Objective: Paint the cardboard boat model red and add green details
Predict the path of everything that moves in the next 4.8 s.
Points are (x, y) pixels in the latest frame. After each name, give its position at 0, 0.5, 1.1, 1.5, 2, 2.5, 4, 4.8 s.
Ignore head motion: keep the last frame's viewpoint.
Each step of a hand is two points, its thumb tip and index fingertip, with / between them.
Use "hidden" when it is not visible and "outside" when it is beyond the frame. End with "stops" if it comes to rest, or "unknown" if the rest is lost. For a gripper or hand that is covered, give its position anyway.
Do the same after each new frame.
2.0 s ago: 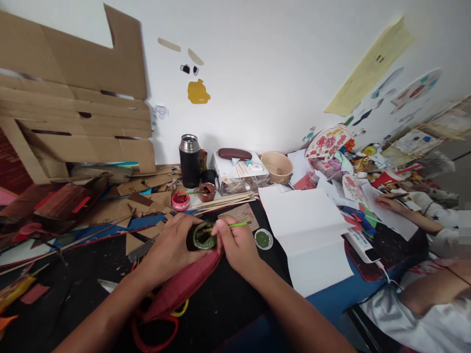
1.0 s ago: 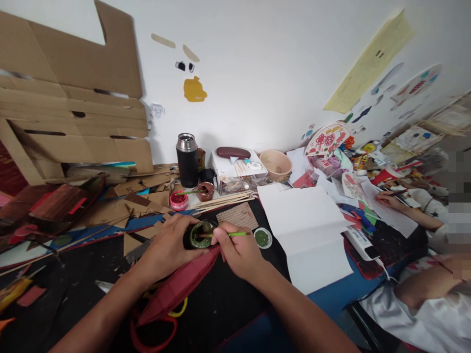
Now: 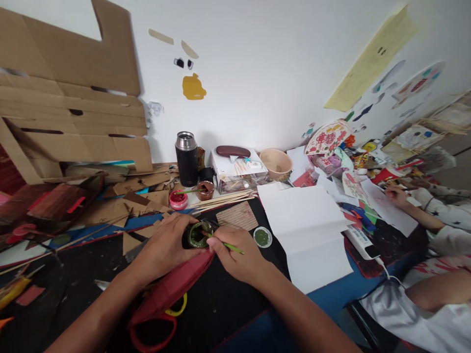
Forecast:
green-handled paintbrush: (224, 244) (223, 248) (228, 249) (237, 244) (235, 243) (232, 245) (228, 248) (224, 252)
right hand: (209, 239)/(221, 255) (207, 243)/(218, 258) (210, 239)/(216, 257) (229, 232)/(223, 253) (222, 239)/(221, 251) (219, 243)/(216, 252) (216, 253)/(211, 255) (213, 258)/(206, 263)

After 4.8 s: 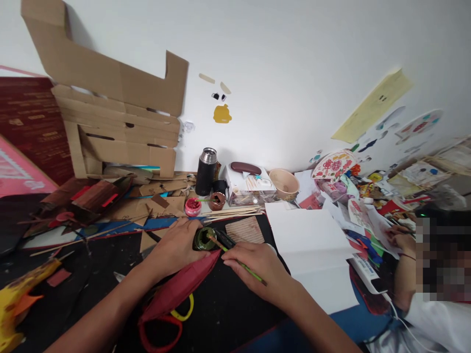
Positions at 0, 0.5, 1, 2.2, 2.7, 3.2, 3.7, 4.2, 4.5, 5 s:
green-handled paintbrush: (237, 259) (235, 259) (234, 262) (241, 245) (238, 243) (246, 234) (241, 231) (241, 230) (238, 221) (237, 218)
red cardboard boat model: (181, 285) (181, 285) (181, 285) (181, 285) (181, 285) (181, 285) (181, 285) (181, 285) (181, 285) (182, 271)
left hand: (209, 250)/(202, 236) (208, 249)/(202, 236) (207, 249)/(201, 236) (208, 250)/(201, 235) (207, 249)/(201, 235) (204, 245)/(201, 230) (198, 248)/(203, 217) (190, 236)/(193, 213) (166, 242)/(168, 218) (163, 297)/(166, 263)
right hand: (227, 263)/(220, 267) (227, 263)/(219, 267) (225, 265)/(216, 269) (247, 236)/(235, 245) (246, 232)/(234, 244) (258, 223)/(245, 235) (251, 218)/(242, 229) (252, 213)/(245, 228) (250, 206)/(242, 220) (245, 199)/(237, 216)

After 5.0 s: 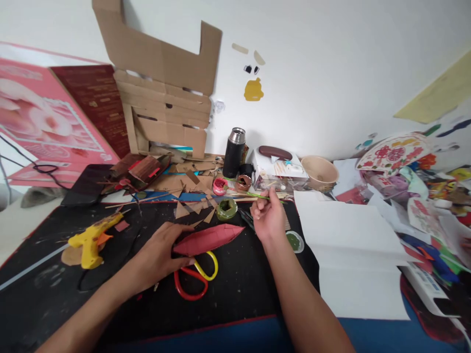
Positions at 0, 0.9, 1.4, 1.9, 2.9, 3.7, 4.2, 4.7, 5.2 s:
green-handled paintbrush: (262, 198) (255, 188) (251, 194) (237, 201) (234, 207) (232, 206) (236, 206) (246, 198) (239, 200)
red cardboard boat model: (208, 239) (187, 187) (186, 186) (190, 194) (191, 199) (193, 197) stops
left hand: (192, 257)/(195, 231) (191, 203)/(188, 191) (183, 200)/(181, 193) (185, 204)/(184, 194) (184, 206)/(184, 196) stops
right hand: (272, 180)/(263, 196) (267, 174)/(255, 188) (264, 179)/(249, 195) (251, 188)/(234, 201) (249, 194)/(228, 207) (244, 195)/(227, 208) (248, 192)/(231, 207) (257, 187)/(242, 199) (252, 189)/(236, 202)

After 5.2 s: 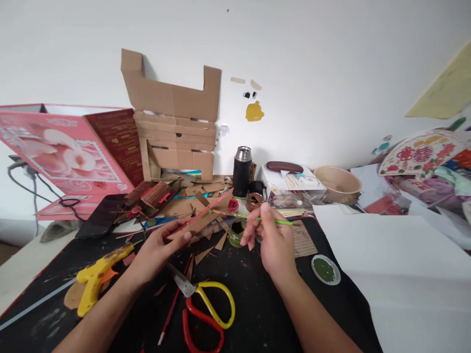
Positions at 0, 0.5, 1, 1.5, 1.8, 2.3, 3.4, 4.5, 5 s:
green-handled paintbrush: (252, 218) (249, 221) (267, 210) (263, 212) (270, 210) (270, 208) (266, 211) (275, 204) (276, 205)
right hand: (264, 202)/(248, 220) (261, 203)/(245, 222) (280, 194)/(263, 210) (276, 195)/(261, 212) (283, 192)/(266, 210) (284, 191)/(269, 207) (280, 194)/(264, 211) (293, 188)/(276, 205) (292, 187)/(276, 204)

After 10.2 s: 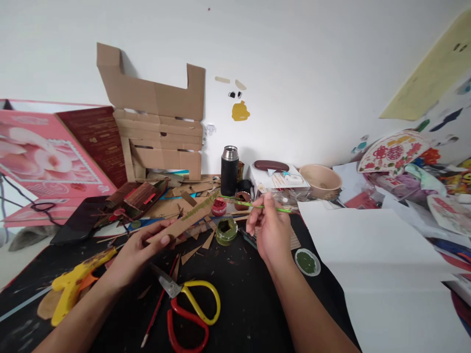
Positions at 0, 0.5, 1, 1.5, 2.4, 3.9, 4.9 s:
green-handled paintbrush: (255, 205) (252, 207) (254, 205) (259, 204) (249, 209) (233, 218) (237, 215)
right hand: (269, 189)/(255, 206) (266, 190)/(251, 208) (270, 189)/(255, 206) (274, 188)/(259, 204) (262, 193)/(246, 211) (243, 201)/(230, 221) (247, 199)/(233, 218)

